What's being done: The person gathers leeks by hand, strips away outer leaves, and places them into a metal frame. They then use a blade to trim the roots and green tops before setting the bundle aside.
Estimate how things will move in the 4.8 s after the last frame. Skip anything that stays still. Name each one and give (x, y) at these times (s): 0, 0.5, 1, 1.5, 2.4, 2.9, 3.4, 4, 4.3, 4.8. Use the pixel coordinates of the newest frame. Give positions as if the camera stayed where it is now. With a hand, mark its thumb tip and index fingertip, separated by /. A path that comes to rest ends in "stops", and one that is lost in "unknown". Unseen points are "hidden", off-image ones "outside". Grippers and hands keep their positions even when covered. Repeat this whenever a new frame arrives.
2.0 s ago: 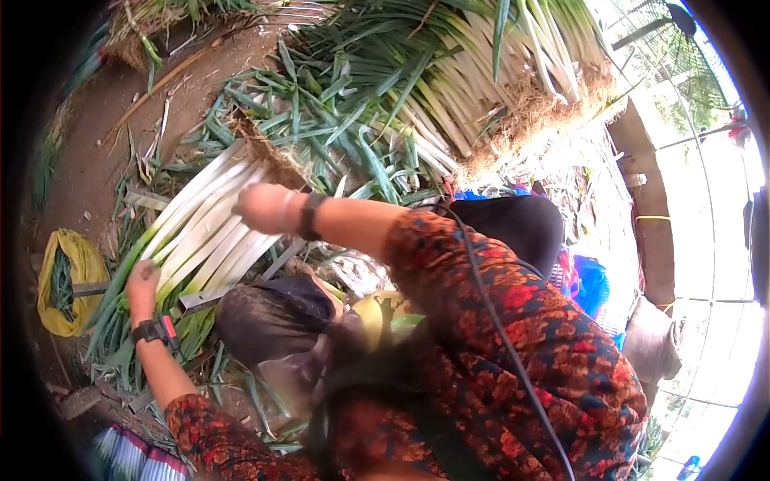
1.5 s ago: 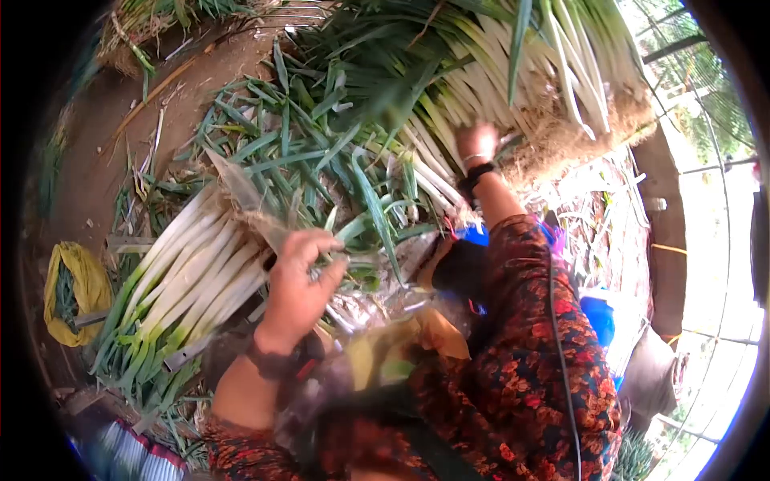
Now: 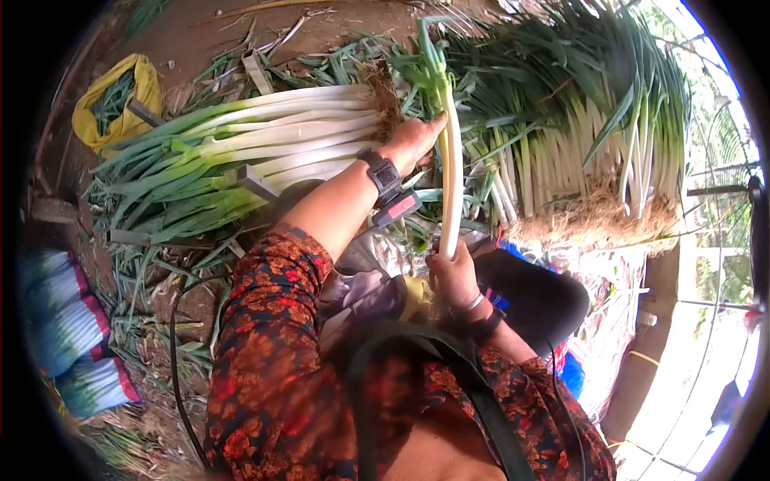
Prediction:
pair of leeks: (451, 147) (412, 119) (386, 112) (230, 106) (247, 179) (246, 173) (246, 173) hidden hidden hidden
left hand: (446, 116)/(443, 137) (414, 83)/(422, 88) (398, 90)/(402, 92) (168, 96)/(183, 78) (220, 181)/(227, 173) (160, 187)/(156, 182) (169, 202)/(165, 198) (451, 111)/(452, 96) (460, 126)/(461, 120) (467, 126)/(464, 124)
right hand: (429, 257)/(435, 248) (424, 252)/(442, 241) (403, 236)/(421, 215) (353, 148)/(357, 119) (322, 133)/(328, 107) (322, 133)/(329, 108) (320, 137)/(332, 111) (465, 122)/(463, 115) (519, 198)/(525, 201) (437, 182)/(431, 186)

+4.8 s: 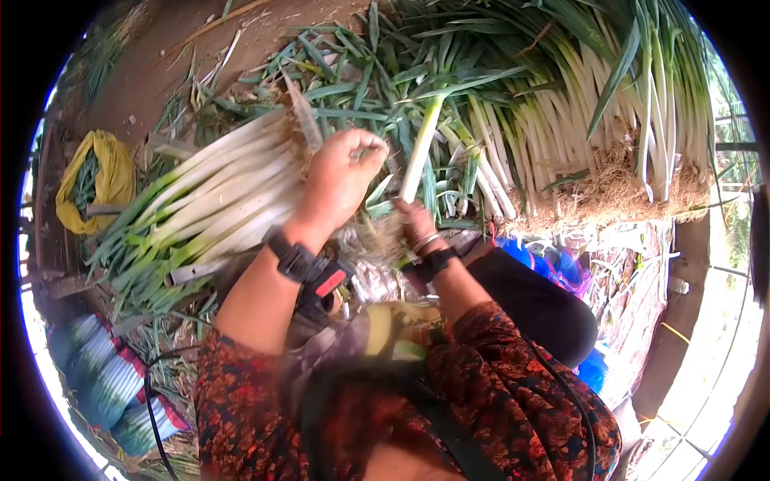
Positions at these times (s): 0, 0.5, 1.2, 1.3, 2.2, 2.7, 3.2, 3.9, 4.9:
long leek with green leaves: (430, 120) (385, 134) (323, 215) (323, 230) (154, 290) (118, 218) (175, 180) (155, 197) (178, 175)
left hand: (379, 152)/(377, 146) (332, 143)/(332, 142) (309, 260)/(314, 267) (333, 282)/(317, 265) (110, 291)/(98, 270) (101, 249)/(87, 223) (165, 193)/(160, 177) (115, 227)/(109, 217) (137, 229)/(134, 212)
right hand: (393, 200)/(390, 203) (386, 224)/(386, 226) (459, 297)/(472, 283) (462, 310)/(471, 293) (289, 305)/(272, 276) (198, 158)/(190, 139) (243, 150)/(253, 115) (234, 152)/(244, 115) (234, 155)/(253, 124)

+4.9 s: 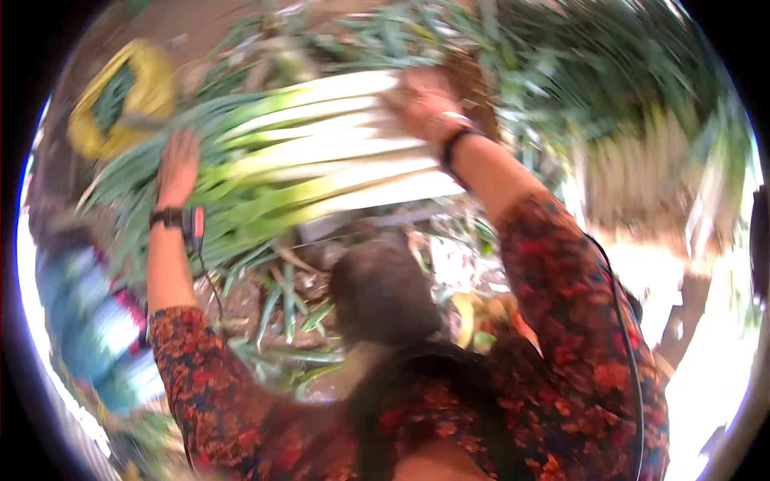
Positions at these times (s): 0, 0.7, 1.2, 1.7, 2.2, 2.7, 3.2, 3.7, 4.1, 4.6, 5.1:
thick leek with a withered leaf: hidden hidden hidden (542, 165) (613, 162) (632, 226) (555, 220) (563, 232) (570, 279) (594, 291) (578, 291)
slender leek with green leaves: hidden hidden hidden hidden hidden hidden (542, 225) (549, 236) (554, 279) (571, 313) (560, 308)
left hand: (191, 154)/(193, 132) (587, 246)/(599, 219) (573, 194)/(573, 182) (579, 150)/(568, 142) (543, 136)/(531, 135) (599, 222)/(596, 234) (552, 237)/(551, 245) (562, 240)/(561, 243) (563, 242)/(564, 236) (607, 264)/(607, 250) (583, 248)/(587, 243)
right hand: (387, 98)/(410, 73) (568, 141)/(567, 123) (569, 219)/(580, 209) (541, 225)/(553, 217) (612, 257)/(596, 248) (603, 330)/(596, 324) (548, 310)/(544, 311) (545, 325)/(564, 312) (563, 369)/(561, 357) (594, 313)/(576, 307) (563, 333)/(565, 316)

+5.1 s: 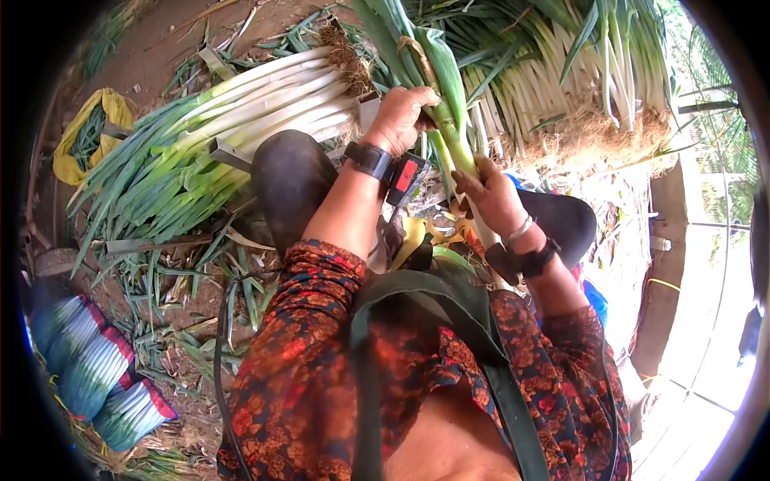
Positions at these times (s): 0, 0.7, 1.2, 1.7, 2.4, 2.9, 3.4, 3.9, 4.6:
thick leek with a withered leaf: (452, 135) (436, 132) (432, 142) (459, 130) (418, 83) (402, 74) (446, 96) outside hidden
slender leek with green leaves: (443, 156) hidden hidden hidden (462, 150) (456, 156) (446, 151) (438, 147) (441, 125)
left hand: (433, 96)/(441, 94) (403, 97)/(414, 93) (396, 100)/(409, 89) (428, 83)/(441, 72) (425, 54)/(427, 63) (432, 81)/(443, 108) (484, 145)/(475, 153) unknown
right hand: (457, 176)/(460, 169) (513, 242)/(527, 225) (489, 269)/(470, 250) (503, 272)/(478, 264) (474, 234)/(475, 220) (459, 216)/(468, 196) (465, 203)/(462, 197) (458, 216)/(452, 215) (505, 274)/(495, 255)

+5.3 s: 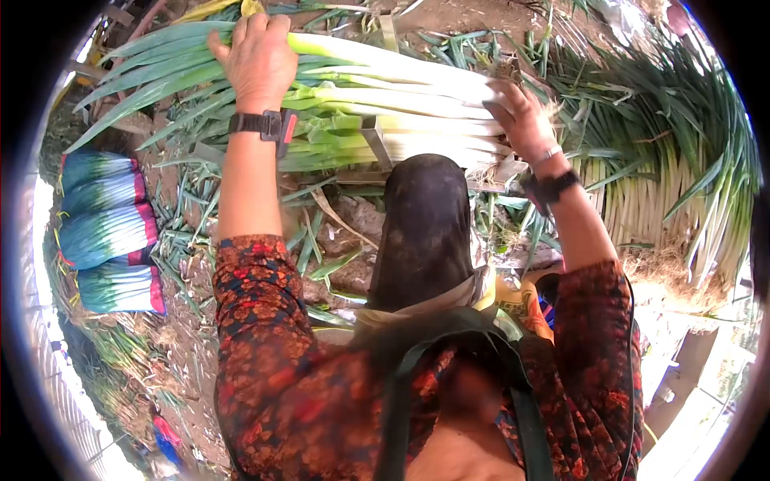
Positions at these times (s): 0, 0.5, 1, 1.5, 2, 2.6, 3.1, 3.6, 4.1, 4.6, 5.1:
slender leek with green leaves: (319, 46) (360, 72) (359, 69) (373, 58) (375, 70) (359, 70) (359, 70) hidden hidden hidden hidden
thick white-stemmed leek: hidden hidden hidden hidden hidden hidden (591, 164) (581, 172) (570, 171) (345, 48) (371, 78)
left hand: (275, 39)/(284, 25) (363, 105)/(367, 87) (349, 88)/(351, 75) (368, 56)/(367, 47) (367, 59)/(367, 55) (356, 60)/(355, 58) (356, 61)/(355, 55) (540, 124)/(539, 116) (550, 182)/(557, 179) (353, 59)/(348, 42) (368, 89)/(364, 81)
right hand: (490, 107)/(492, 86) (476, 111)/(479, 96) (476, 110)/(479, 100) (477, 74)/(476, 64) (474, 79)/(474, 82) (594, 210)/(599, 215) (561, 202)/(565, 209) (567, 227)/(560, 229) (580, 305)/(565, 299) (474, 95)/(476, 83) (472, 93)/(474, 102)

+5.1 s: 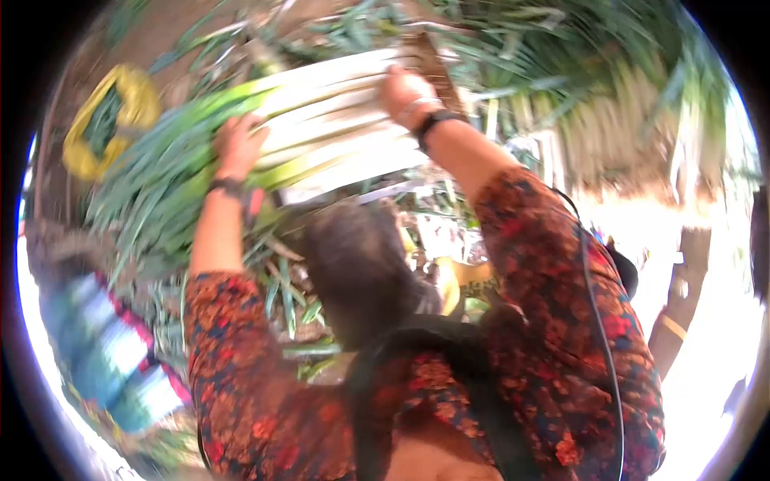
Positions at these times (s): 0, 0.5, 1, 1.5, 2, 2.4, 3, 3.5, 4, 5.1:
thick white-stemmed leek: (265, 118) (289, 102) (289, 102) hidden hidden hidden hidden hidden hidden hidden
long curved leek: hidden hidden (544, 112) (567, 163) (619, 213) (579, 198) (596, 157) (384, 199) (281, 183) (345, 181)
left hand: (268, 130)/(260, 123) (255, 127)/(249, 125) (252, 129)/(247, 126) (285, 113)/(278, 109) (609, 146)/(571, 102) (524, 85)/(552, 109) (352, 151)/(383, 147) (350, 180)/(362, 172) (279, 201)/(265, 182) (265, 103)/(269, 88)
right hand: (385, 85)/(391, 92) (540, 132)/(543, 129) (534, 164)/(539, 164) (573, 270)/(567, 277) (583, 407)/(579, 394) (571, 360)/(581, 352) (568, 346)/(577, 344) (535, 328)/(540, 311) (428, 146)/(428, 141) (431, 216)/(418, 203)

